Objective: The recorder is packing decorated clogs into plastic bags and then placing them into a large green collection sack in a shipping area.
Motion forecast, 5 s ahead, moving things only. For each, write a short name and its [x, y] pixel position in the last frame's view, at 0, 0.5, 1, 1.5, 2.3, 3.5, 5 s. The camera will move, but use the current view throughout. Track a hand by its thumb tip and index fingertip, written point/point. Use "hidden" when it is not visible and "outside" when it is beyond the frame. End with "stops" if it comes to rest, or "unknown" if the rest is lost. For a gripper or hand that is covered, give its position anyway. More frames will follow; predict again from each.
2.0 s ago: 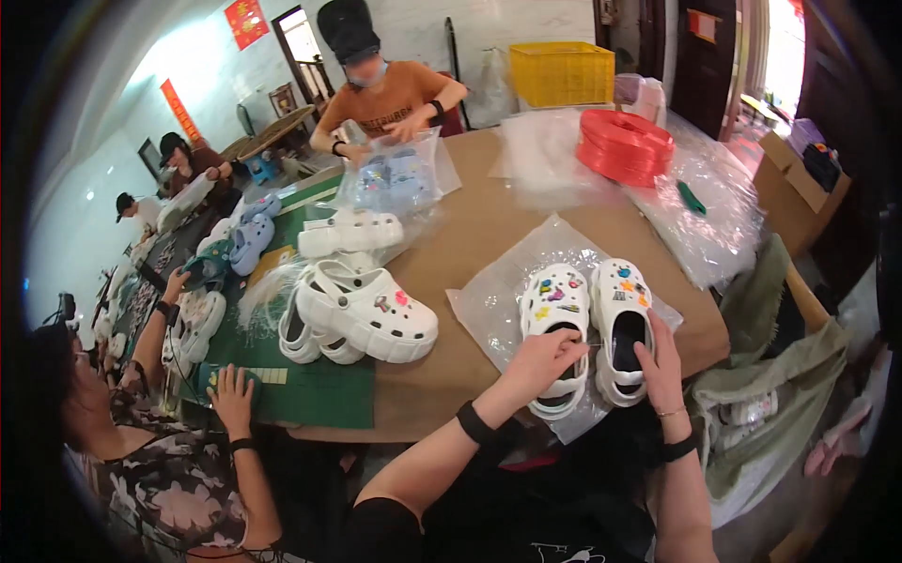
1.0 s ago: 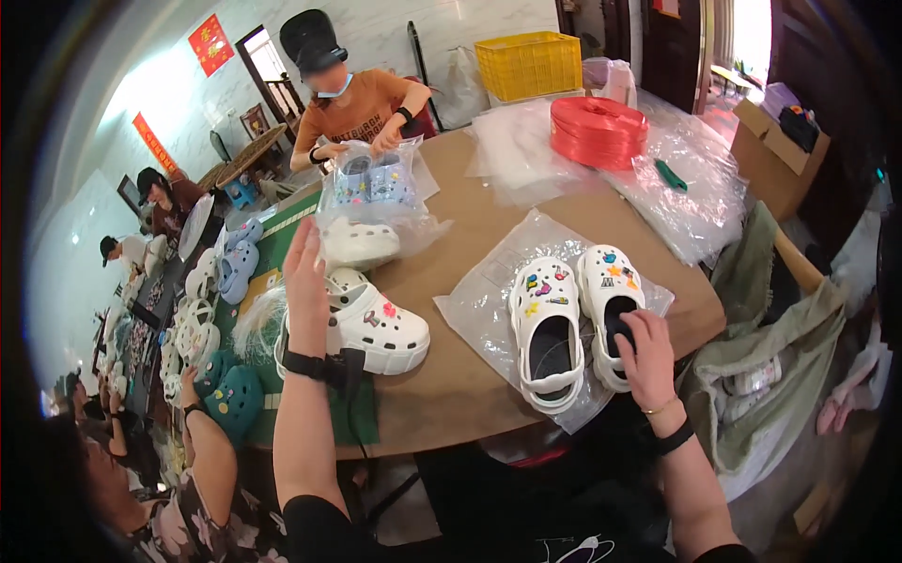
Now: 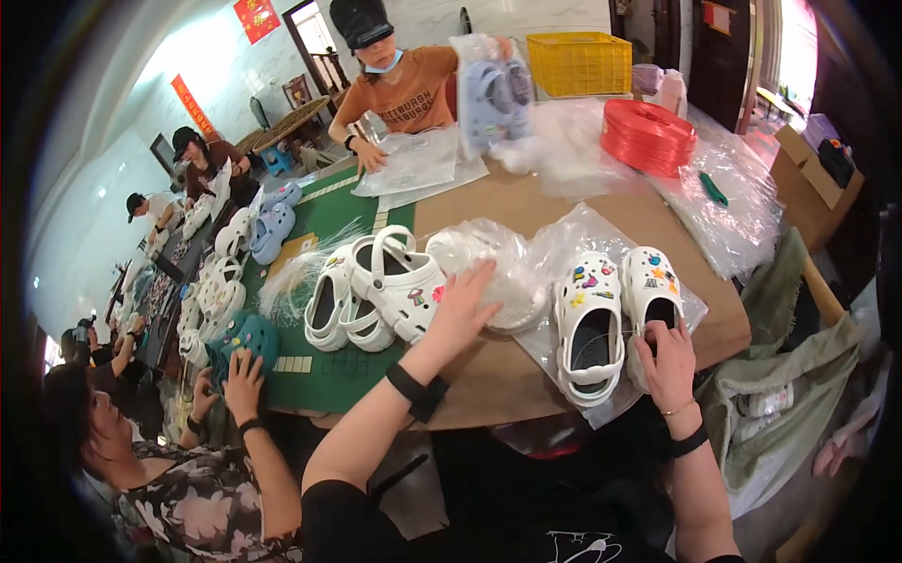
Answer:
pair of white clogs with colorful charms: [620, 317] [619, 317] [619, 323] [628, 329] [737, 407] [706, 291] [707, 289]
clear plastic bag with printed label: [571, 253] [571, 253] [571, 253] [571, 253] [635, 301] [600, 313] [602, 300]
single white clog in a clear bag: [489, 274] [418, 196] [468, 241] stops
left hand: [498, 303]/[493, 265] [369, 96]/[332, 57] [512, 341]/[505, 307] [550, 353]/[548, 321] [594, 376]/[591, 367] [516, 401]/[511, 398] [595, 361]/[594, 346]
right hand: [641, 341]/[648, 333] [640, 341]/[649, 333] [624, 335]/[648, 342] [650, 347]/[665, 330] [743, 441]/[756, 409] [728, 305]/[742, 294] [573, 392]/[577, 394]

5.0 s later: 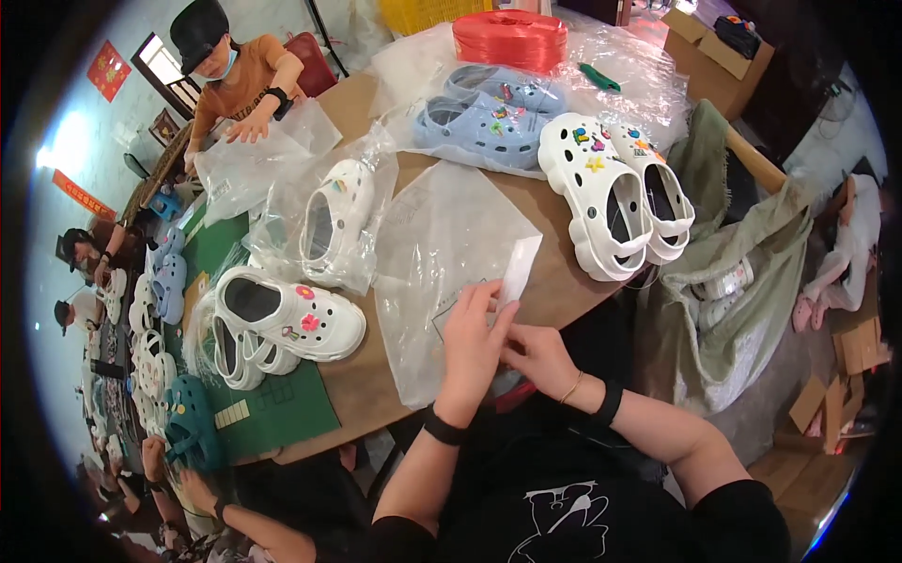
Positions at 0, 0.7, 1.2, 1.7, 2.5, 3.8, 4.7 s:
pair of white clogs with colorful charms: [616, 193] [616, 193] [616, 193] [616, 193] [616, 193] [612, 182] [733, 356]
clear plastic bag with printed label: [448, 267] [454, 267] [448, 261] [452, 258] [449, 286] [451, 304] [474, 296]
left hand: [508, 306]/[500, 290] [507, 307]/[507, 287] [446, 331]/[454, 308] [467, 336]/[473, 309] [430, 374]/[379, 354] [443, 356]/[412, 330] [446, 353]/[445, 331]
right hand: [497, 346]/[504, 345] [532, 286]/[536, 289] [544, 292]/[550, 280] [540, 296]/[537, 288] [508, 282]/[498, 267] [649, 191]/[656, 178] [724, 359]/[697, 336]

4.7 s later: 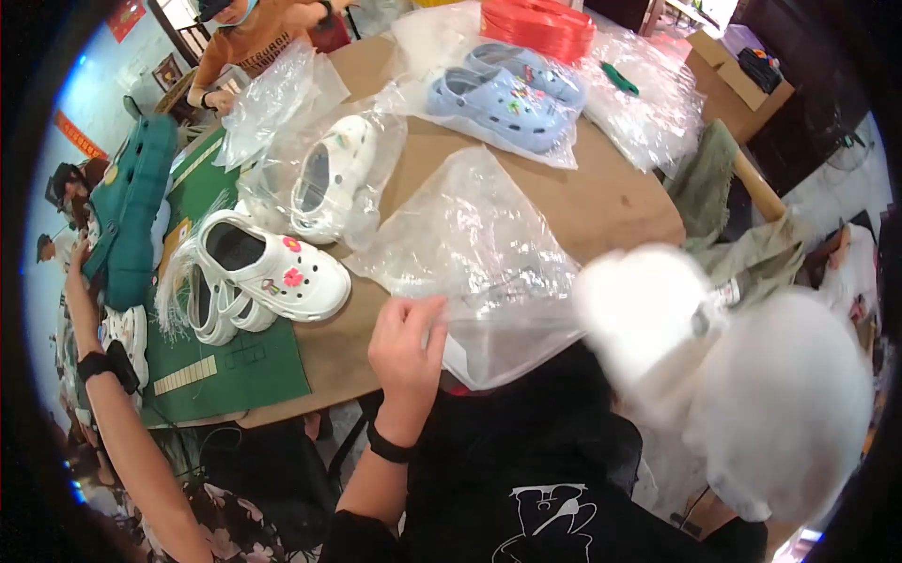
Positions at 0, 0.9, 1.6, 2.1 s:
pair of white clogs with colorful charms: [719, 366] [562, 351] [571, 310] [597, 300]
clear plastic bag with printed label: [472, 267] [480, 227] [508, 208] [519, 148]
left hand: [435, 323]/[437, 300] [447, 347]/[465, 308] [564, 353]/[592, 327] [583, 341]/[627, 320]
right hand: [712, 367]/[688, 340] [590, 386]/[608, 364] [594, 369]/[610, 347] [593, 349]/[596, 312]

